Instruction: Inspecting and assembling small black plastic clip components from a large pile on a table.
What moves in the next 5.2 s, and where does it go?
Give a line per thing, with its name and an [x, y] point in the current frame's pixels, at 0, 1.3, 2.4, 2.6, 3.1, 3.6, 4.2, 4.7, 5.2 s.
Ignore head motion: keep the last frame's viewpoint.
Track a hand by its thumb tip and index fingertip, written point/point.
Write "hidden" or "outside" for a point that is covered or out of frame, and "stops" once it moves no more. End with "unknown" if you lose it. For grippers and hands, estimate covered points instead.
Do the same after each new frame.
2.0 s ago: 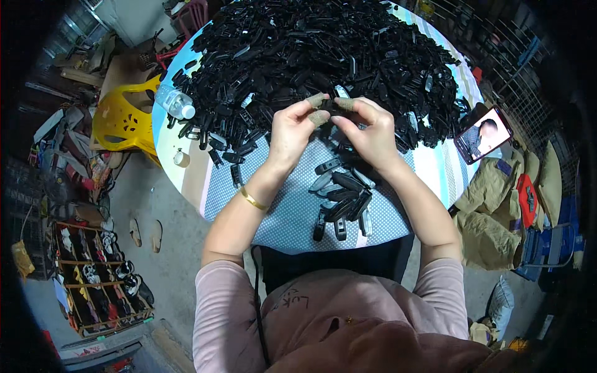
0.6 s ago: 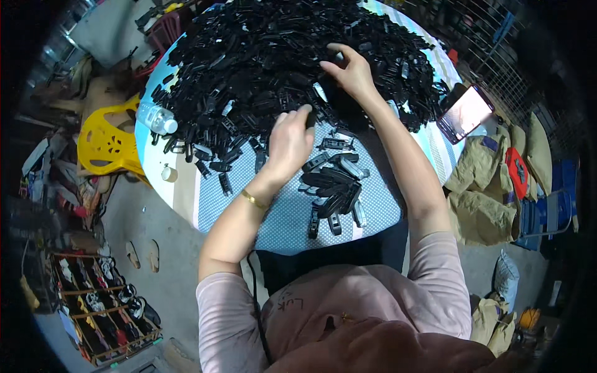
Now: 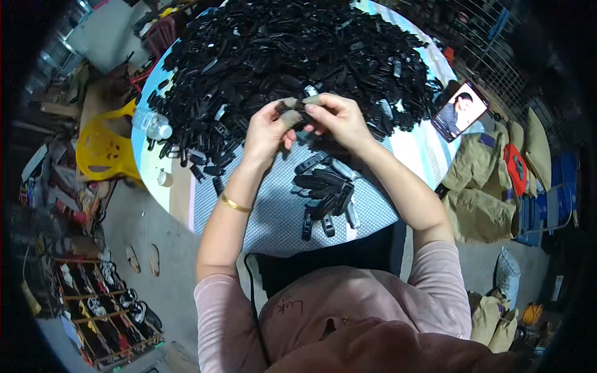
black plastic clip: [300, 109] [305, 120] hidden hidden hidden hidden hidden hidden hidden
black plastic clip: hidden hidden hidden hidden [338, 78] [346, 78] [301, 104] [303, 107] [304, 117]
left hand: [297, 113]/[297, 105] [295, 116]/[302, 105] [306, 145]/[309, 143] [316, 138]/[322, 136] [328, 148]/[326, 136] [297, 110]/[303, 102] [294, 107]/[299, 102] [294, 110]/[293, 96] [292, 112]/[297, 100]
right hand: [307, 108]/[300, 104] [299, 137]/[306, 127] [270, 169]/[263, 125] [315, 73]/[285, 76] [339, 83]/[341, 72] [340, 73]/[345, 72] [306, 107]/[299, 91] [310, 117]/[304, 101] [297, 132]/[302, 128]

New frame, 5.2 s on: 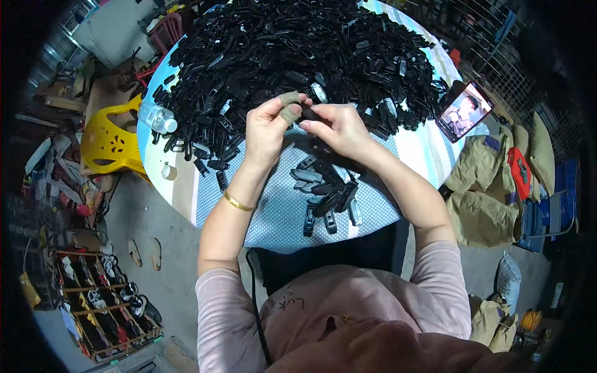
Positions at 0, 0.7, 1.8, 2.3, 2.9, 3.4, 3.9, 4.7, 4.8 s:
black plastic clip: hidden hidden [333, 109] [319, 103] [309, 105] [310, 106] [308, 113] hidden hidden
black plastic clip: hidden hidden hidden hidden hidden hidden hidden [346, 84] [333, 90]
left hand: [297, 107]/[302, 96] [318, 126]/[316, 97] [313, 122]/[308, 118] [306, 118]/[312, 96] [310, 119]/[308, 101] [301, 107]/[306, 95] [301, 112]/[309, 102] [300, 123]/[308, 114] [301, 119]/[308, 110]
right hand: [302, 128]/[307, 124] [309, 125]/[305, 113] [335, 114]/[338, 108] [319, 107]/[320, 83] [319, 112]/[315, 98] [310, 118]/[315, 98] [317, 115]/[317, 112] [342, 86]/[346, 78] [331, 96]/[324, 79]

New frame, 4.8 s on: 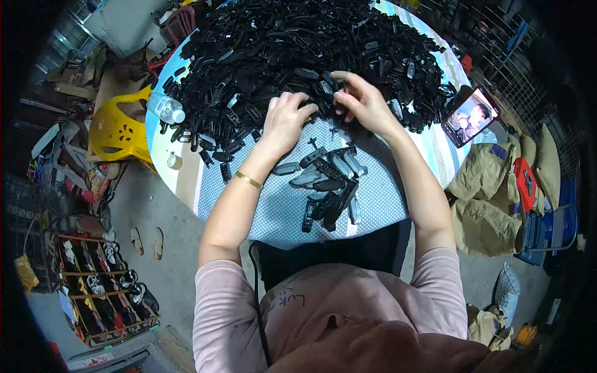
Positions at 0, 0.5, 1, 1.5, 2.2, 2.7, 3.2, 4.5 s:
black plastic clip: [339, 89] [312, 102] [314, 103] [315, 109] hidden hidden hidden hidden
black plastic clip: hidden hidden hidden hidden hidden [358, 73] [318, 111] [312, 112]
left hand: [307, 116]/[314, 108] [309, 108]/[311, 91] [312, 111]/[317, 101] [302, 102]/[311, 94] [358, 159]/[363, 145] [338, 106]/[339, 92] [309, 117]/[314, 101] [303, 111]/[310, 100]
right hand: [336, 94]/[331, 77] [319, 107]/[314, 103] [322, 106]/[318, 101] [311, 122]/[316, 120] [373, 71]/[373, 63] [361, 76]/[358, 60] [329, 117]/[325, 98] [312, 129]/[315, 117]

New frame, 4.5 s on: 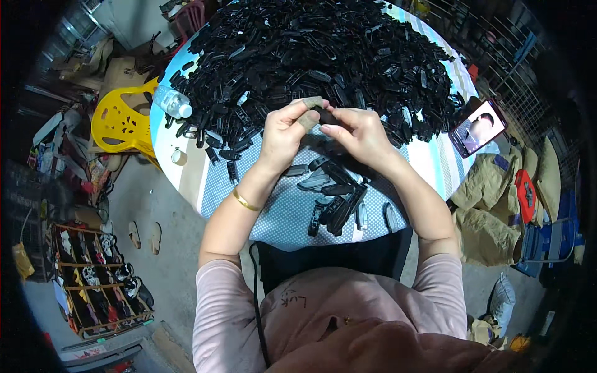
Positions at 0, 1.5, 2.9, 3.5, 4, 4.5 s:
black plastic clip: hidden hidden hidden [382, 67] [351, 96] [335, 100]
left hand: [315, 113]/[322, 103] [323, 121]/[328, 106] [332, 159]/[344, 141] [356, 128]/[359, 121] [341, 116]/[340, 103] [323, 109]/[325, 96]
right hand: [322, 132]/[325, 120] [338, 106]/[332, 101] [394, 72]/[392, 71] [391, 70]/[383, 60] [355, 78]/[352, 70] [345, 105]/[339, 87]

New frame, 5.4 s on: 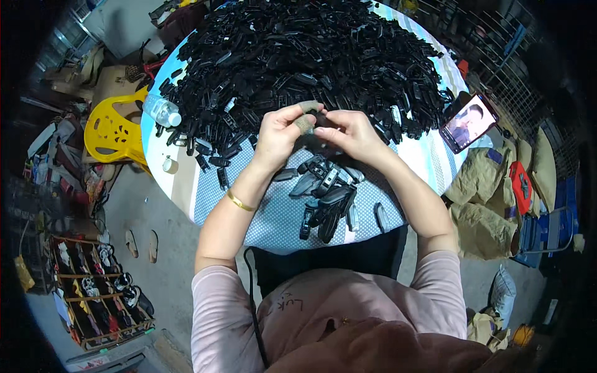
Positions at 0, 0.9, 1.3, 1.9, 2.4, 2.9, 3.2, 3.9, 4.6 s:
black plastic clip: hidden [398, 84] [327, 99] [319, 108] [322, 120] hidden hidden hidden hidden
black plastic clip: hidden hidden hidden hidden hidden hidden [391, 78] [326, 105] [323, 109]
left hand: [311, 118]/[318, 106] [324, 127]/[330, 116] [314, 110]/[312, 88] [314, 117]/[314, 99] [312, 116]/[320, 104] [343, 168]/[354, 148] [365, 123]/[369, 117] [324, 113]/[317, 89] [315, 105]/[312, 83]
right hand: [315, 132]/[318, 129] [393, 90]/[399, 83] [335, 114]/[335, 93] [325, 121]/[330, 103] [318, 134]/[324, 127] [387, 78]/[391, 73] [388, 78]/[393, 74] [336, 106]/[332, 100] [324, 119]/[326, 104]

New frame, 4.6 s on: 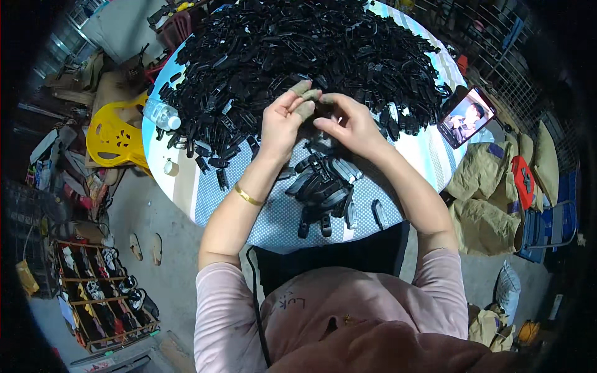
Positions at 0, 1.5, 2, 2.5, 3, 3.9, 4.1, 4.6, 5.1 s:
black plastic clip: hidden hidden [412, 97] [329, 102] [323, 108] [331, 131] [349, 180] [356, 182] [356, 182]
black plastic clip: hidden hidden hidden hidden hidden hidden [373, 124] [362, 118] [360, 119]
left hand: [311, 105]/[308, 83] [316, 114]/[322, 103] [343, 140]/[351, 129] [324, 116]/[323, 92] [318, 115]/[315, 88] [328, 132]/[337, 121] [348, 169]/[355, 157] [349, 145]/[356, 134] [354, 144]/[356, 140]
right hand: [320, 117]/[323, 103] [323, 127]/[329, 117] [417, 102]/[418, 99] [335, 104]/[331, 98] [327, 110]/[327, 110] [353, 129]/[360, 114] [370, 137]/[375, 118] [359, 112]/[363, 112] [364, 123]/[364, 115]

